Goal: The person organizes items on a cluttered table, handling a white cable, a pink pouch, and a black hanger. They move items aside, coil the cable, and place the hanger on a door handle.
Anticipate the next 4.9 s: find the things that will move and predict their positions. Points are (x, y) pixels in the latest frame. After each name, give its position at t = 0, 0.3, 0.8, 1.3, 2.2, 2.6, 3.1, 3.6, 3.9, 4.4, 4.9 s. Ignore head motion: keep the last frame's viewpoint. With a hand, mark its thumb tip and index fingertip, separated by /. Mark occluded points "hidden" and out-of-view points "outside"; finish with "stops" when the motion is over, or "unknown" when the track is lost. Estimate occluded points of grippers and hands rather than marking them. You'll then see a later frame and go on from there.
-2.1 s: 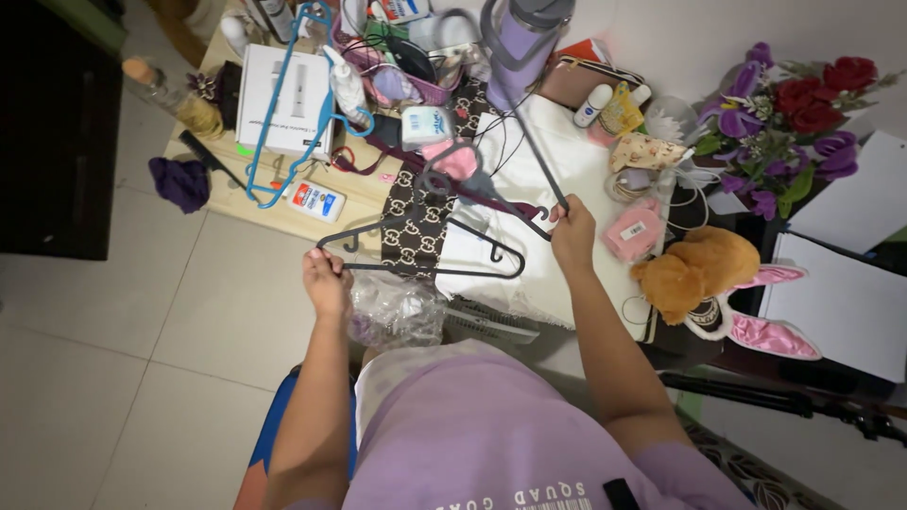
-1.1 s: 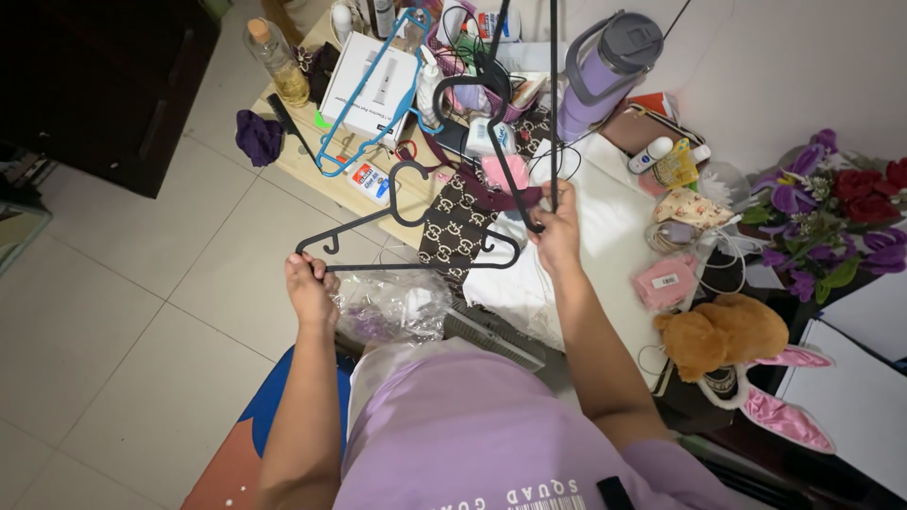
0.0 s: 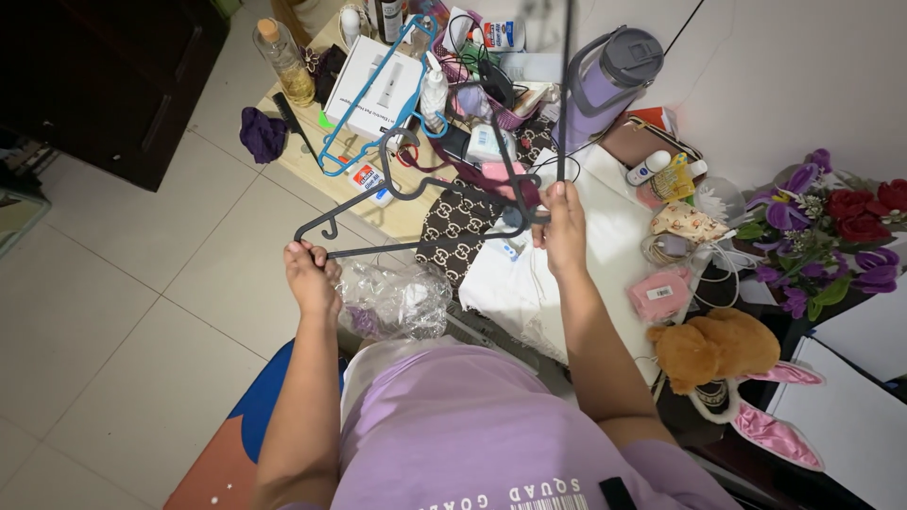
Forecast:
black plastic hanger: (408, 217) (405, 207) (392, 195) (394, 154) (216, 221) (204, 234) (232, 247) (78, 274) (55, 283) outside (96, 222)
black plastic hanger: (527, 99) (489, 90) (486, 81) (440, 102) (216, 212) (201, 225) (226, 239) (40, 276) (36, 285) outside (106, 226)
blue plastic hanger: (384, 96) (384, 96) (384, 96) (384, 96) (384, 96) (389, 156) (399, 139) (103, 270) outside outside (47, 236)
clear plastic bag with purple logo: (394, 302) (394, 302) (390, 307) (384, 303) (195, 303) (180, 324) (226, 350) (169, 385) (140, 390) outside outside
left hand: (289, 244)/(307, 248) (285, 247)/(302, 250) (277, 257)/(290, 258) (273, 249)/(287, 246) (59, 220)/(84, 225) (19, 244)/(61, 255) (22, 313)/(71, 348) outside/(44, 432) (22, 366)/(68, 388) outside (14, 276)/(35, 299)
right hand: (562, 185)/(546, 199) (555, 182)/(537, 196) (565, 185)/(548, 182) (416, 241)/(401, 246) (353, 241)/(353, 239) (375, 210)/(377, 226) (405, 213)/(402, 222) (198, 381)/(199, 365) (62, 341)/(73, 339) (7, 246)/(46, 238) (148, 166)/(151, 168)

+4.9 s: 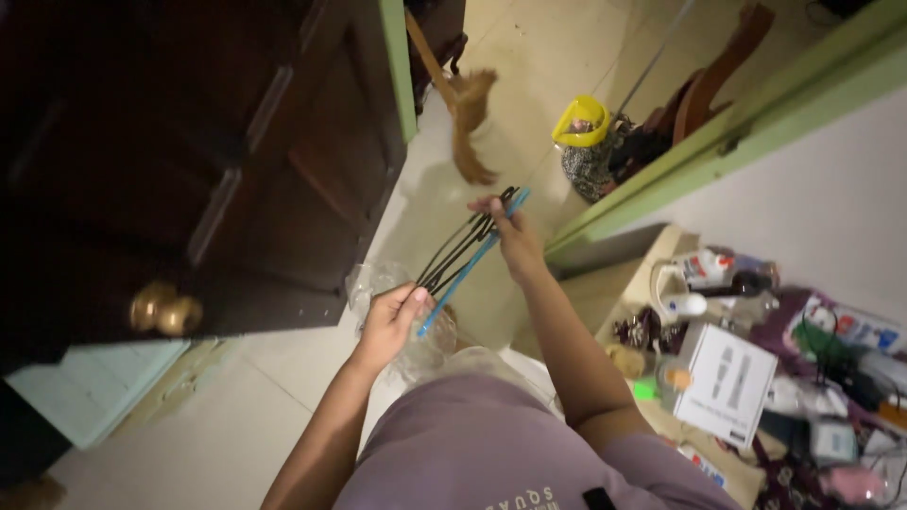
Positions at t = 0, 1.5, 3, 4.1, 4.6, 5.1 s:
black plastic hanger: (461, 248) (350, 269) (214, 237) (240, 181) (226, 187) hidden
black plastic hanger: (468, 252) (397, 261) (220, 239) (246, 183) (232, 189) hidden
blue plastic hanger: (475, 261) (403, 277) (168, 252) (197, 181) (184, 206) (184, 206)
clear plastic bag with purple logo: (404, 323) (295, 349) (157, 359) (100, 316) (99, 329) (277, 328)
left hand: (421, 290)/(424, 310) (336, 303)/(332, 300) (212, 277)/(192, 290) (213, 225)/(215, 241) (169, 249)/(130, 258) (373, 342)/(360, 345)
right hand: (496, 202)/(482, 202) (416, 210)/(409, 203) (189, 228)/(226, 164) (198, 202)/(215, 156) (241, 215)/(262, 169) (343, 352)/(325, 317)

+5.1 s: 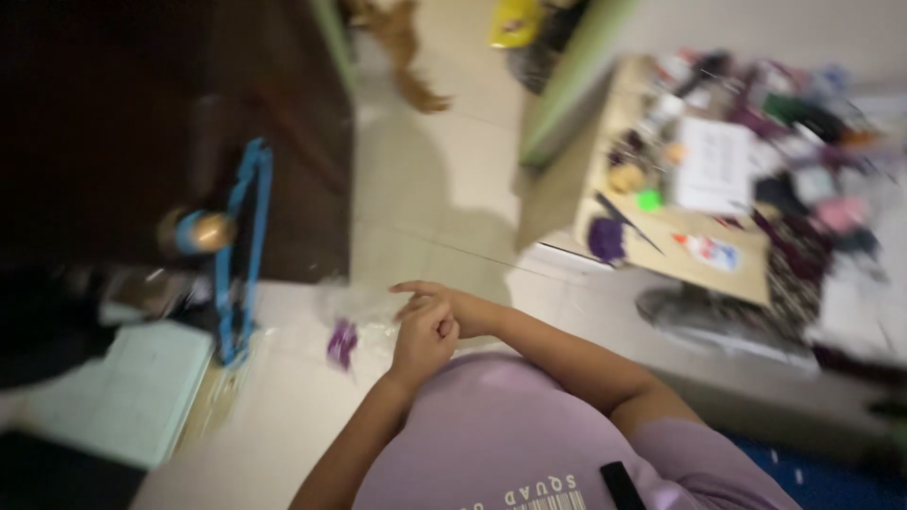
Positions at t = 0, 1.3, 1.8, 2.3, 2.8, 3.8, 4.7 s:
clear plastic bag with purple logo: (354, 333) (398, 205) (455, 159) (476, 154) (635, 84) (897, 81) outside
dark purple cloth: (607, 238) (525, 172) (565, 199) stops
black tail comb: (625, 221) (625, 221) (589, 140) (618, 175) stops
white product box: (713, 166) (713, 166) (713, 166) (666, 92) (818, 183) outside outside
left hand: (449, 320)/(438, 326) (437, 208)/(427, 197) (475, 143)/(471, 138) (494, 129)/(487, 121) (688, 16)/(674, 13) outside outside
right hand: (424, 338)/(395, 309) (516, 205)/(512, 181) (595, 174)/(608, 177) (631, 157)/(618, 156) (736, 253)/(725, 241) (887, 233)/(873, 233) (819, 227)/(813, 218)

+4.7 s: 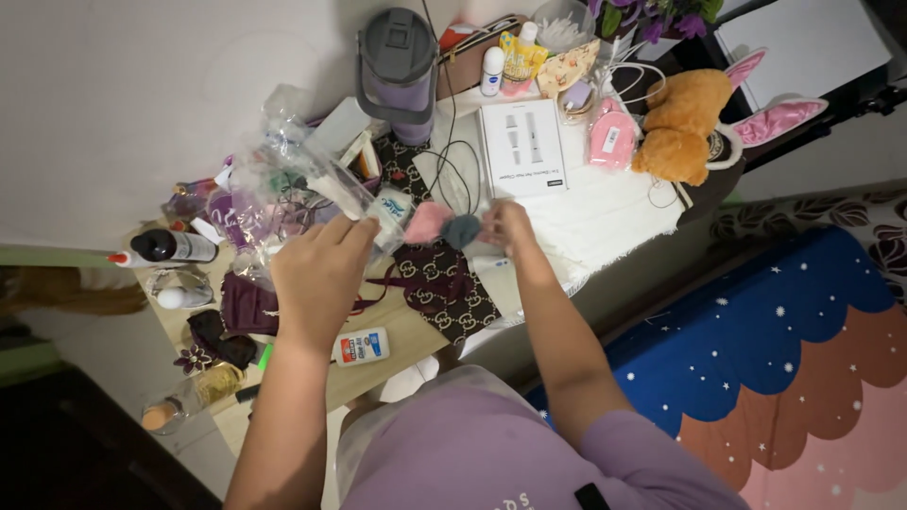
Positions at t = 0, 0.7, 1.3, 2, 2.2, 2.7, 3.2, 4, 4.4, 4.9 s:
clear plastic bag with purple logo: (283, 191) (251, 194) outside (294, 266) (318, 252) (262, 266) outside outside outside (53, 367)
small pink cloth pouch: (427, 221) (427, 221) (419, 216) (622, 147) (620, 140) stops
small gray cloth: (461, 231) (461, 231) (461, 231) (461, 231) (461, 231) (461, 231) (421, 235) (283, 178) stops
black wired mouse: (315, 170) (315, 170) (315, 170) (315, 170) (315, 170) (315, 170) (315, 170) (315, 170) (314, 178) (312, 189)
translucent white bottle: (337, 130) (337, 130) (337, 130) (337, 130) (337, 130) (337, 130) (337, 130) (337, 130) (337, 130) (358, 129)
left hand: (366, 236)/(372, 226) (354, 239)/(367, 224) (11, 460)/outside (462, 209)/(446, 216) (475, 205)/(459, 205) (423, 218)/(435, 203) (34, 400)/outside (63, 314)/(36, 337) (53, 308)/(27, 329) (226, 329)/(202, 328)
right hand: (493, 208)/(488, 202) (511, 192)/(536, 175) (429, 220)/(431, 185) (621, 161)/(627, 157) (618, 152)/(633, 157) (470, 238)/(470, 224) (431, 243)/(420, 223) (354, 205)/(336, 187) (302, 217)/(284, 197) (316, 169)/(304, 162)

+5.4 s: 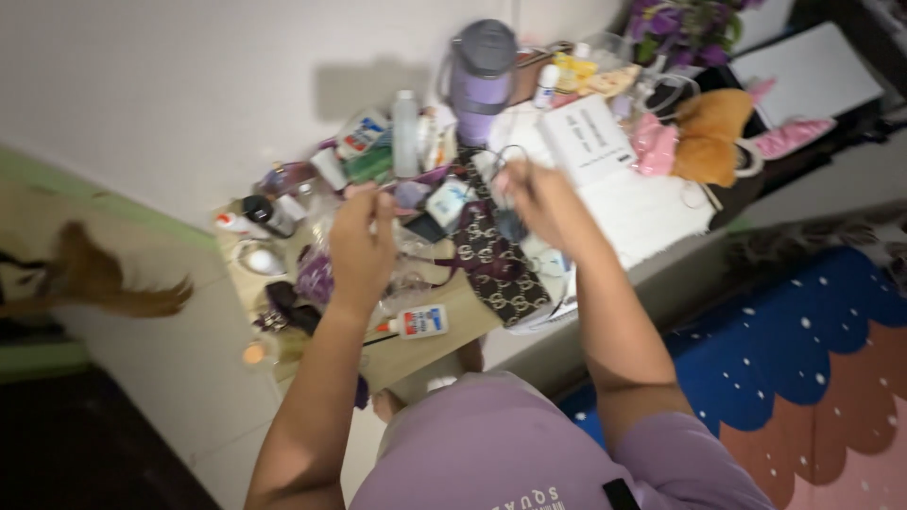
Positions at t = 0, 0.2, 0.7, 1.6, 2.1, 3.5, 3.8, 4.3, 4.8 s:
clear plastic bag with purple logo: (354, 262) (395, 270) (447, 279) (491, 262) stops
black wired mouse: (510, 222) (579, 307) (632, 275) (649, 337) (861, 318) (752, 259) (710, 277) (759, 219) (832, 267)
left hand: (385, 195)/(384, 198) (441, 210)/(437, 213) (530, 247)/(524, 258) (658, 317)/(663, 273) (689, 161)/(684, 162) (759, 208)/(755, 209) (743, 187)/(740, 204) (703, 186)/(697, 181) (702, 158)/(705, 164)
right hand: (507, 183)/(508, 188) (560, 200)/(552, 215) (699, 212)/(667, 219) (657, 309)/(647, 296) outside/(886, 287) (741, 272)/(757, 276) (760, 233)/(773, 239) (790, 178)/(766, 192) (880, 170)/(869, 196)

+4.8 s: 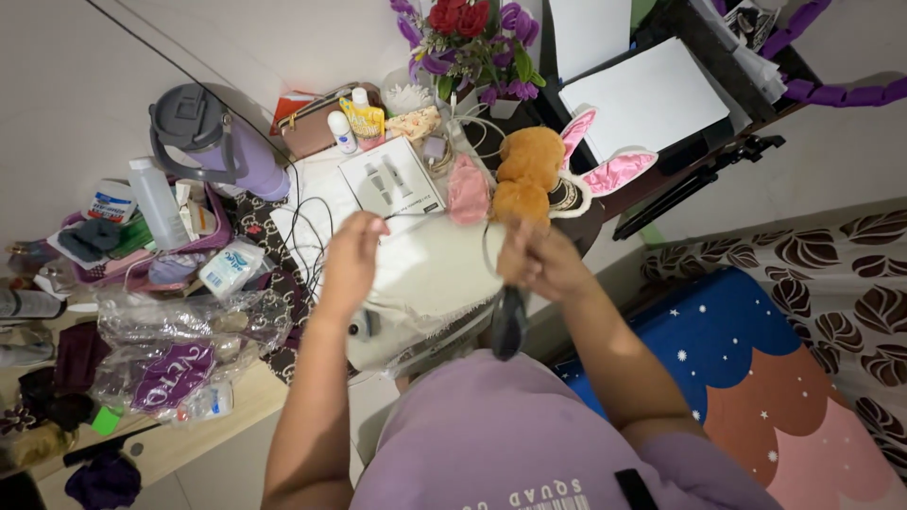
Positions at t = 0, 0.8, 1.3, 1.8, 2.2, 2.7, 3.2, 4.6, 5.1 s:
black wired mouse: (507, 323) (479, 323) (470, 266) (481, 285) (506, 294) (470, 311) (487, 268) (482, 172) (506, 174)
brown plush toy: (526, 174) (526, 174) (526, 174) (526, 174) (526, 174) (526, 174) (526, 174) (526, 174) (542, 146)
left hand: (380, 227)/(386, 232) (461, 277)/(450, 268) (460, 256)/(446, 250) (468, 273)/(461, 262) (477, 289)/(475, 287) (473, 283)/(474, 281) (495, 237)/(481, 242) (488, 174)/(475, 170) (508, 177)/(492, 182)
right hand: (531, 226)/(527, 251) (470, 258)/(459, 271) (478, 234)/(468, 265) (478, 256)/(458, 283) (520, 210)/(506, 209) (496, 235)/(481, 229) (494, 236)/(476, 248) (480, 148)/(483, 140) (545, 160)/(574, 103)

